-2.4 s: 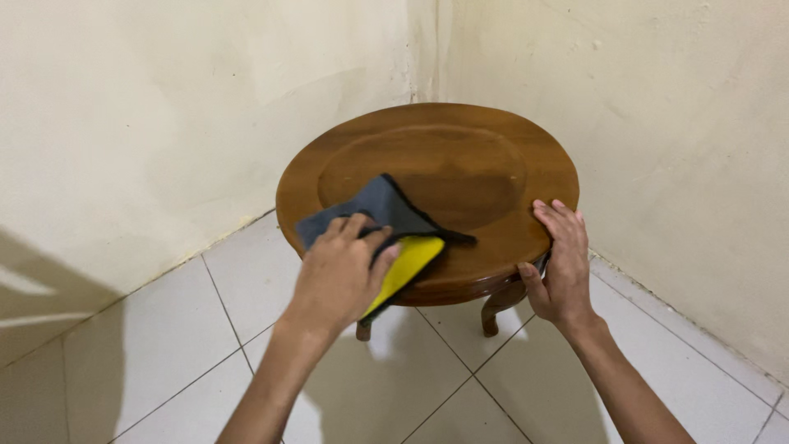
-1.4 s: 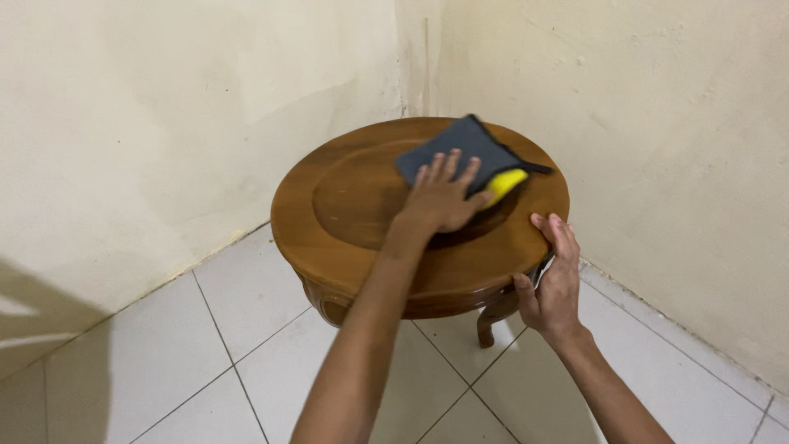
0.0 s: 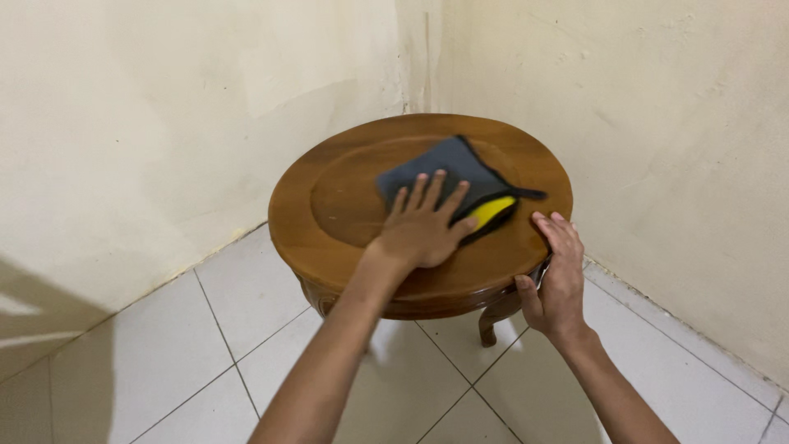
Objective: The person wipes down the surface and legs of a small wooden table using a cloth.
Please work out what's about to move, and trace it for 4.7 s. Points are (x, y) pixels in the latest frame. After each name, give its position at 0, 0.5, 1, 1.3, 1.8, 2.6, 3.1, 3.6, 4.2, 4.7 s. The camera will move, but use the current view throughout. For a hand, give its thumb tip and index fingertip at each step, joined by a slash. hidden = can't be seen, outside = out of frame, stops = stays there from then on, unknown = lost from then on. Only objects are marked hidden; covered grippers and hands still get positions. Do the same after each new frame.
gray and yellow cleaning cloth: (446, 187) (344, 204) (477, 221) (518, 178) (525, 171) (430, 260) (291, 243) (272, 204) (274, 257) (271, 212)
left hand: (474, 217)/(462, 181) (375, 230)/(357, 197) (500, 246)/(493, 211) (545, 212)/(533, 173) (560, 201)/(551, 164) (422, 303)/(442, 259) (303, 269)/(290, 231) (257, 216)/(267, 196) (258, 265)/(282, 259) (266, 212)/(245, 179)
right hand: (515, 274)/(541, 222) (512, 275)/(539, 222) (517, 270)/(554, 226) (548, 275)/(608, 234) (586, 277)/(617, 247) (520, 309)/(538, 263) (389, 305)/(400, 251) (379, 300)/(399, 250) (376, 296)/(397, 246) (376, 292)/(396, 247)

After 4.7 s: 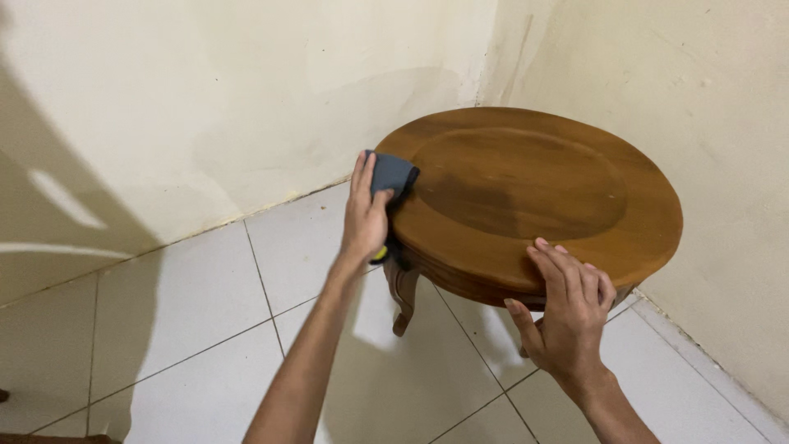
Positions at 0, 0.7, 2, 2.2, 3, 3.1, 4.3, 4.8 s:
gray and yellow cleaning cloth: (388, 191) (388, 195) (386, 247) (403, 277) (394, 266) (396, 269) (466, 301) (501, 320)
left hand: (386, 191)/(370, 154) (380, 192)/(369, 156) (387, 252)/(377, 224) (423, 288)/(381, 259) (441, 286)/(393, 251) (454, 295)/(403, 258) (413, 337)/(402, 300) (433, 353)/(417, 305)
right hand: (506, 297)/(536, 255) (503, 296)/(535, 256) (503, 300)/(534, 260) (507, 297)/(537, 259) (519, 319)/(548, 263) (524, 331)/(555, 273) (407, 335)/(437, 285) (450, 360)/(472, 309)

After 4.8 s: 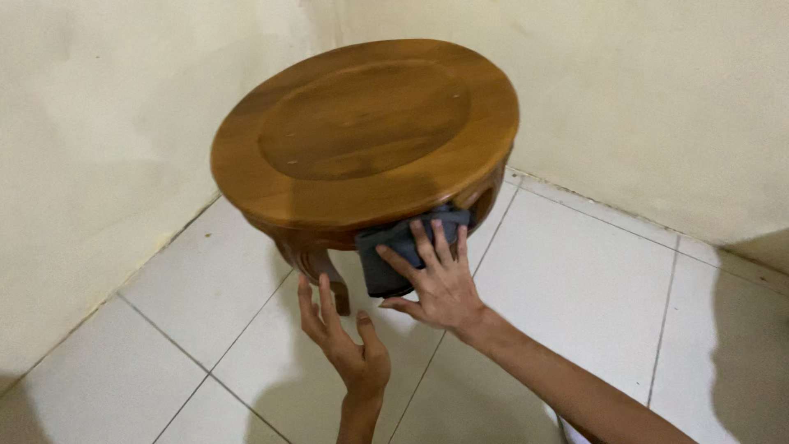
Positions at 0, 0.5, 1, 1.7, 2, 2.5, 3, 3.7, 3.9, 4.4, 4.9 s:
gray and yellow cleaning cloth: (409, 249) (488, 205) (499, 206) (542, 128) (545, 119) (509, 212) (505, 213) (476, 259) (471, 270) (469, 254) (478, 231)
left hand: (359, 312)/(321, 277) (431, 292)/(412, 247) (471, 261)/(467, 220) (459, 249)/(462, 201) (465, 245)/(464, 203) (471, 244)/(467, 199) (460, 246)/(462, 200) (473, 291)/(468, 255) (480, 301)/(468, 265) (478, 292)/(471, 264) (506, 268)/(485, 227)
right hand: (382, 309)/(379, 252) (462, 238)/(500, 183) (459, 252)/(497, 189) (547, 131)/(546, 102) (553, 127)/(549, 95) (489, 249)/(515, 202) (477, 249)/(518, 195) (458, 274)/(485, 237) (460, 277)/(483, 241) (476, 270)/(479, 250) (526, 248)/(500, 233)

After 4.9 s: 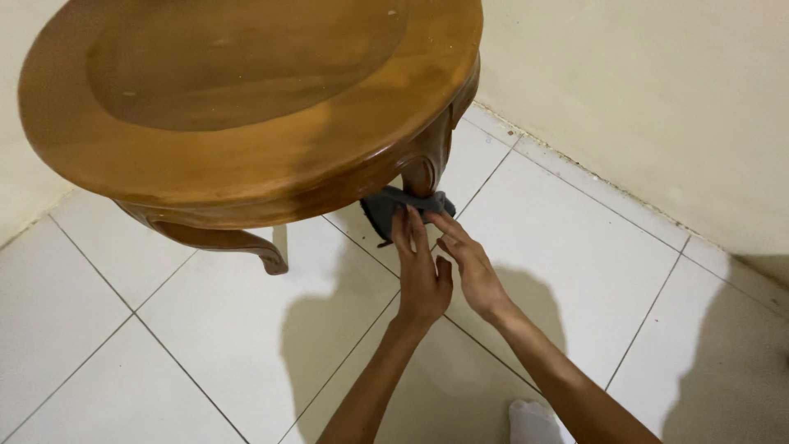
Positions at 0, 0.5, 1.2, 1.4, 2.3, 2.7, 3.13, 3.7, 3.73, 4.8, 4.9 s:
gray and yellow cleaning cloth: (402, 211) (404, 231) (410, 192) (406, 191) (395, 242) (370, 349) (285, 372) (153, 373) (130, 372) (44, 283) (46, 279)
left hand: (435, 258)/(408, 208) (448, 261)/(405, 219) (489, 217)/(418, 179) (481, 206)/(410, 169) (403, 268)/(397, 249) (348, 334)/(359, 316) (210, 353)/(210, 317) (135, 386)/(127, 357) (118, 383)/(111, 357) (95, 261)/(3, 243) (104, 268)/(9, 252)
right hand: (454, 240)/(433, 214) (461, 225)/(435, 225) (488, 210)/(445, 217) (498, 206)/(457, 213) (454, 229)/(433, 230) (354, 339)/(342, 289) (278, 338)/(278, 335) (194, 354)/(198, 302) (195, 354)/(198, 303) (94, 266)/(57, 178) (97, 286)/(59, 197)

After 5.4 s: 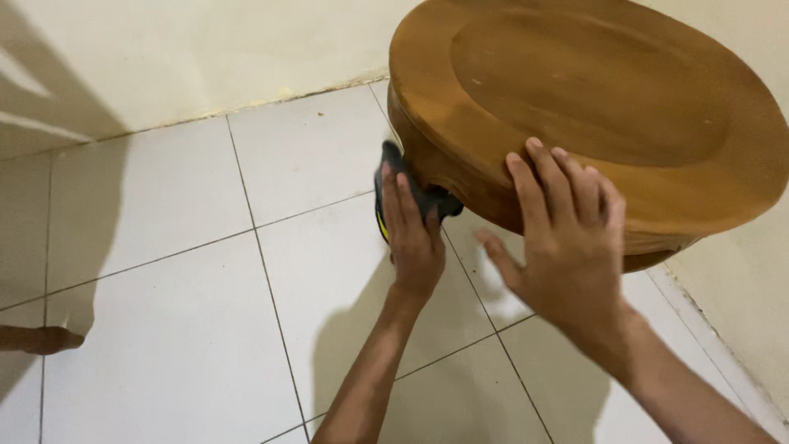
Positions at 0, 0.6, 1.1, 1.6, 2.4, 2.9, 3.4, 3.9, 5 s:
gray and yellow cleaning cloth: (407, 197) (410, 228) (397, 256) (396, 260) (411, 245) (414, 216) (417, 205) (411, 217) (398, 115)
left hand: (432, 202)/(400, 174) (423, 236)/(388, 211) (399, 261)/(392, 232) (402, 280)/(390, 240) (405, 284)/(381, 243) (418, 276)/(383, 236) (423, 281)/(374, 230) (403, 278)/(384, 236) (397, 125)/(409, 113)
right hand: (476, 230)/(522, 164) (448, 277)/(462, 218) (442, 286)/(453, 231) (415, 279)/(417, 266) (386, 250)/(429, 236) (372, 223)/(443, 204) (382, 206)/(450, 196) (413, 215)/(435, 204) (572, 211)/(551, 185)

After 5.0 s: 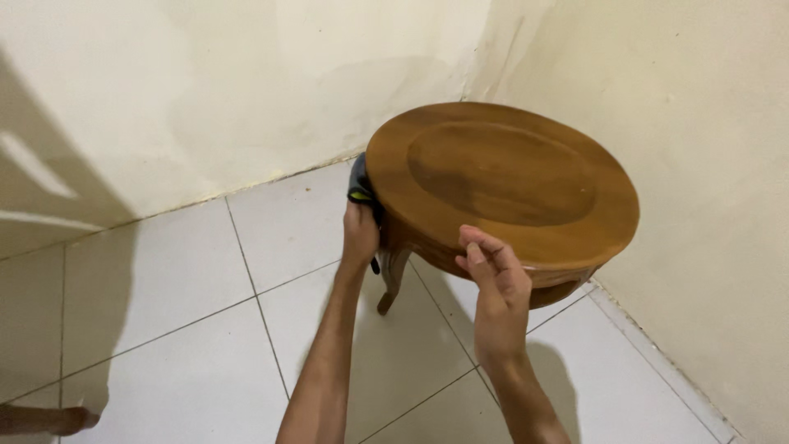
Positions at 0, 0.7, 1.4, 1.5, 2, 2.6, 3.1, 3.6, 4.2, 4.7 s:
gray and yellow cleaning cloth: (362, 191) (395, 184) (411, 205) (423, 219) (556, 238) (571, 177) (474, 153) (431, 195) (569, 216) (500, 192)
left hand: (363, 199)/(371, 188) (430, 193)/(432, 173) (444, 220)/(442, 201) (460, 234)/(457, 218) (594, 259)/(592, 233) (611, 211)/(604, 172) (515, 170)/(500, 137) (476, 210)/(456, 175) (625, 251)/(617, 212) (547, 215)/(533, 179)
right hand: (479, 250)/(467, 234) (509, 208)/(512, 193) (570, 236)/(577, 212) (585, 236)/(589, 217) (721, 208)/(678, 190) (685, 208)/(675, 191) (650, 216)/(665, 196) (652, 218)/(667, 196) (656, 221)/(662, 198) (657, 226)/(665, 200)

